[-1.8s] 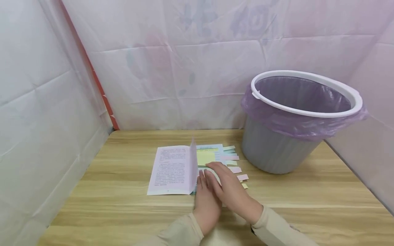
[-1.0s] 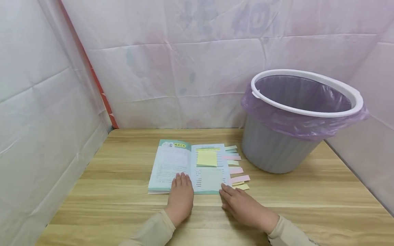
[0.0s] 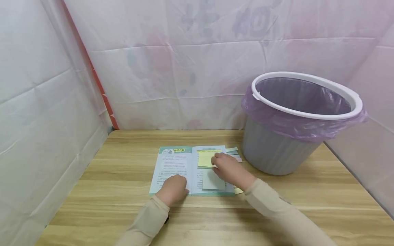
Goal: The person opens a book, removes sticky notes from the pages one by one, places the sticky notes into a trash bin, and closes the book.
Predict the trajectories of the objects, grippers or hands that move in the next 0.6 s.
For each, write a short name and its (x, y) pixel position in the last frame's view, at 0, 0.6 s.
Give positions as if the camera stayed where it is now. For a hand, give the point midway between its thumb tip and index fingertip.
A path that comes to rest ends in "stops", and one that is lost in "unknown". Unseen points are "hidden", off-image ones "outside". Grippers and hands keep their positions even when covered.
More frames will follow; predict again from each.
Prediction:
right hand: (220, 171) (216, 160)

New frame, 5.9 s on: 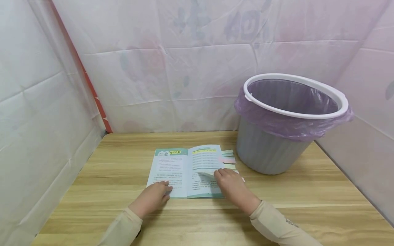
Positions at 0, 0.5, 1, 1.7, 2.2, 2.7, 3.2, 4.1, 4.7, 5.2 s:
pale green square sticky note: (208, 176) (212, 168) (218, 160) (236, 129) (294, 99) hidden hidden hidden hidden hidden
narrow pink sticky tab: (236, 182) (236, 182) (236, 182) (236, 182) (236, 182) (236, 182) (236, 182) (228, 182) (228, 180) (232, 166)
right hand: (227, 180) (231, 173) (235, 164) (258, 135) (320, 95) (316, 99) (269, 129) (239, 187) (240, 185) (243, 171)

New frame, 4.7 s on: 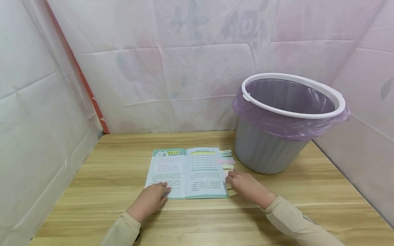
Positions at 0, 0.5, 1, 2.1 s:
narrow pink sticky tab: (227, 180) (230, 166) (238, 141) (291, 99)
right hand: (238, 185) (242, 171) (252, 144) (310, 99)

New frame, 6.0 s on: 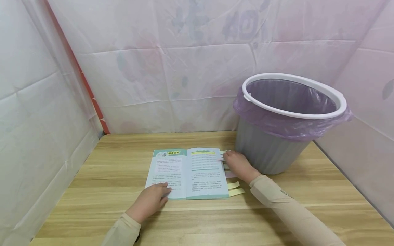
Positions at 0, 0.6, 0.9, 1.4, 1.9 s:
narrow pink sticky tab: (222, 161) (223, 153) (226, 146) (247, 120) (290, 89)
right hand: (234, 161) (234, 158) (237, 150) (265, 118) (311, 87)

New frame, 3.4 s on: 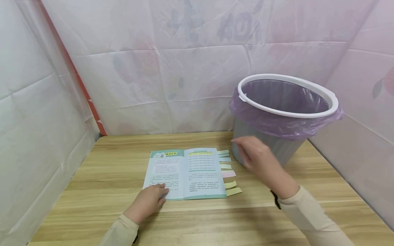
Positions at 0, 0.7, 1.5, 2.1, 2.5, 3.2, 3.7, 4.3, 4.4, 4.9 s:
left hand: (172, 199) (172, 199) (172, 199) (171, 199) (167, 198) (181, 169) (179, 177) (169, 187) (170, 191) (172, 201)
right hand: (243, 146) (228, 171) (228, 172) (204, 182) (196, 181) (184, 181) (177, 182) (175, 194) (179, 194) (209, 182)

